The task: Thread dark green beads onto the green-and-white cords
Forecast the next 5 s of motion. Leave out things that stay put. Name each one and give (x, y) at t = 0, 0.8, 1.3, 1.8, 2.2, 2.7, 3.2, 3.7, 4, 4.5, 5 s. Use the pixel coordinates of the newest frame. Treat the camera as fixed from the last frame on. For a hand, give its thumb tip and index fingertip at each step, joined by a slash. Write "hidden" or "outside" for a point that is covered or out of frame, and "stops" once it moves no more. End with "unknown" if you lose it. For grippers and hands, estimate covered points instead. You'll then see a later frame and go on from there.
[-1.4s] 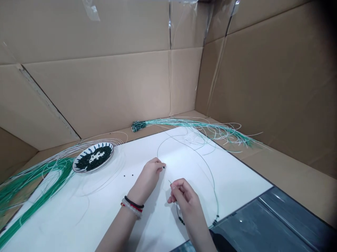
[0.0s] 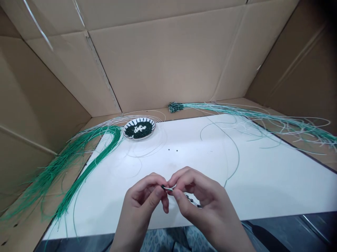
green-and-white cord with beads: (192, 201) (183, 206) (180, 207) (190, 206) (197, 204) (206, 203) (215, 205) (224, 204) (227, 205) (229, 204) (229, 207)
dark green bead: (163, 187) (152, 195) (152, 196) (164, 196) (178, 193) (192, 191) (206, 190) (217, 188) (224, 188) stops
left hand: (166, 185)/(167, 188) (161, 194)/(161, 197) (160, 196)/(161, 198) (169, 194)/(167, 198) (179, 192)/(175, 196) (189, 192)/(182, 194) (199, 191)/(191, 194) (205, 188)/(197, 190) (210, 189)/(200, 191) (213, 189)/(203, 192) (213, 190)/(203, 194)
right hand: (172, 190)/(178, 200) (162, 196)/(168, 208) (161, 196)/(165, 209) (168, 194)/(174, 206) (179, 196)/(182, 201) (188, 194)/(191, 200) (194, 197)/(200, 203) (204, 194)/(209, 199) (206, 196)/(212, 201) (206, 193)/(212, 199) (206, 196)/(212, 201)

